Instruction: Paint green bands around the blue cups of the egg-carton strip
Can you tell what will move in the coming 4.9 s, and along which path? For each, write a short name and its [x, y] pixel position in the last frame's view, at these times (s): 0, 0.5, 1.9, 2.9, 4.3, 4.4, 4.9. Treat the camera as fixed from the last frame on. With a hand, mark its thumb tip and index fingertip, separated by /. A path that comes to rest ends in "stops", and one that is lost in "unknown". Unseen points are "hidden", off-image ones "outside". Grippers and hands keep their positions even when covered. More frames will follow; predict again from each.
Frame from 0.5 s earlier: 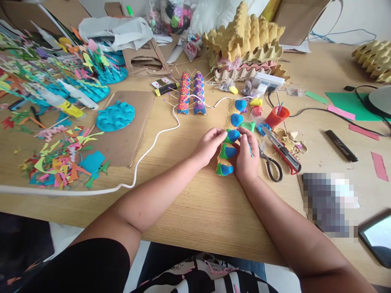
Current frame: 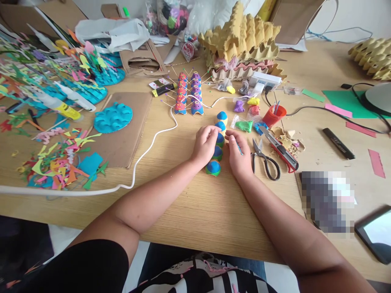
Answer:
thin blue sculpting tool: [239, 146] [249, 152] [238, 144] stops
small plastic bag of green clay: [243, 125] [243, 125] [230, 136] stops
left hand: [217, 127]/[220, 132] [200, 119]/[205, 121] [217, 125]/[217, 129] [221, 129]/[221, 132] stops
right hand: [229, 135]/[225, 133] [247, 136]/[239, 131] [220, 138]/[229, 123] [220, 142]/[225, 125] [223, 139]/[228, 123] stops

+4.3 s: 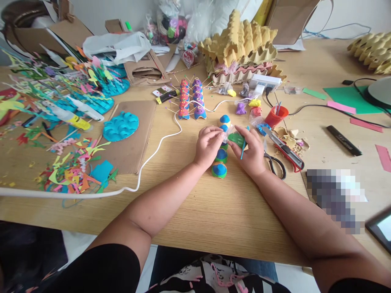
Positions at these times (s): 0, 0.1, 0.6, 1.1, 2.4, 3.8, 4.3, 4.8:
left hand: [224, 132]/[225, 135] [224, 132]/[225, 135] [225, 134]/[225, 135] [228, 135]/[226, 137] [230, 138]/[230, 138] [223, 132]/[222, 132] stops
right hand: [227, 142]/[232, 126] [227, 142]/[232, 126] [227, 143]/[231, 127] [230, 141]/[237, 137] [232, 141]/[232, 144] [228, 141]/[231, 133] stops

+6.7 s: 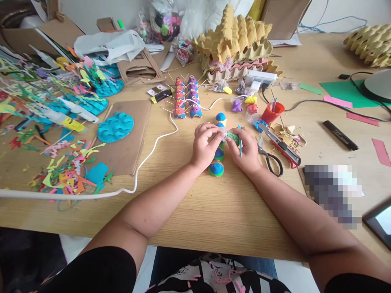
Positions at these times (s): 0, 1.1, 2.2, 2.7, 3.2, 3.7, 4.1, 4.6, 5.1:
small plastic bag of green clay: [232, 138] [233, 135] [233, 133] [234, 134] [233, 135] [234, 135] [238, 132] [231, 143] [231, 142]
small piece of green clay: hidden [214, 121] [217, 122] [217, 123] [222, 125] [223, 124] [212, 117] [219, 124] [217, 124]
left hand: [224, 132]/[222, 133] [223, 132]/[213, 118] [224, 135]/[217, 120] [223, 134]/[217, 121] [228, 139]/[221, 123] [228, 140]/[224, 122] [225, 135]/[211, 116] [227, 136]/[220, 122] [226, 133]/[217, 124]

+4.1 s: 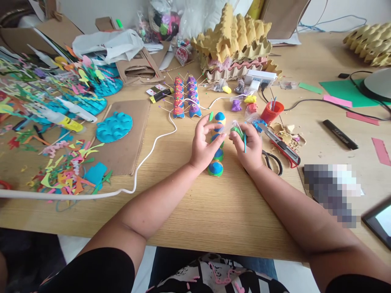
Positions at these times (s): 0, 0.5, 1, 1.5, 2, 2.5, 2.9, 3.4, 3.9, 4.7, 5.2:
thin blue sculpting tool: [245, 141] [244, 143] [246, 142] [246, 143] [244, 144] [245, 144] [247, 140] [259, 132] [236, 141] [240, 143] [241, 144]
small plastic bag of green clay: [237, 131] [230, 142] [230, 141] [229, 143] [228, 143] [228, 143] [231, 140] [242, 120] stops
small piece of green clay: [211, 116] [218, 123] [216, 124] [216, 122] [216, 123] [217, 124] [211, 121] [214, 128] [223, 138] [230, 132] [228, 132]
left hand: [224, 134]/[210, 115] [226, 136]/[219, 122] [225, 132]/[216, 123] [226, 134]/[215, 122] [226, 134]/[217, 122] [226, 135]/[216, 123] [215, 126]/[211, 122] [196, 121]/[213, 126] [200, 126]/[222, 138] [213, 133]/[232, 133] [212, 130]/[230, 133]
right hand: [231, 132]/[230, 128] [229, 134]/[229, 139] [231, 132]/[230, 136] [230, 133]/[231, 138] [227, 135]/[229, 139] [230, 133]/[231, 140] [233, 129]/[234, 134] [248, 124]/[252, 117] [216, 144]/[223, 132] [225, 135]/[230, 137] [229, 133]/[230, 138]

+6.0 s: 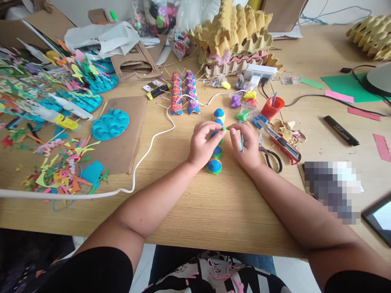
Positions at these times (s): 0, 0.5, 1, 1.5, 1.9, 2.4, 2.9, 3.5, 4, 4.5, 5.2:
left hand: [226, 130]/[222, 130] [210, 125]/[227, 133] [197, 119]/[219, 128] [206, 124]/[229, 126] [208, 125]/[231, 128] [205, 125]/[228, 129] [211, 126]/[233, 133] [205, 124]/[230, 132] [204, 123]/[229, 133] unknown
right hand: [231, 129]/[227, 133] [226, 132]/[224, 132] [230, 129]/[230, 135] [220, 135]/[227, 138] [226, 131]/[235, 131] [226, 130]/[236, 128] [219, 137]/[234, 126] [229, 128]/[237, 124] [224, 132]/[236, 124] [229, 129]/[236, 125] [231, 126]/[234, 130]

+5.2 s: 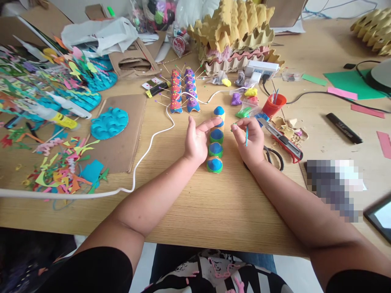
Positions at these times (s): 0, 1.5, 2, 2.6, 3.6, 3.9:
small piece of green clay: [232, 128] [228, 127] [225, 128] [229, 132] [223, 132] [223, 132]
left hand: [187, 113]/[221, 121] [227, 129]/[224, 128] [225, 127]/[222, 127] [226, 128]/[224, 134] [218, 122]/[218, 138] [223, 126]/[219, 130]
right hand: [232, 124]/[235, 128] [230, 127]/[227, 129] [226, 129]/[225, 130] [230, 125]/[231, 138] [226, 128]/[225, 142] [224, 128]/[226, 136]

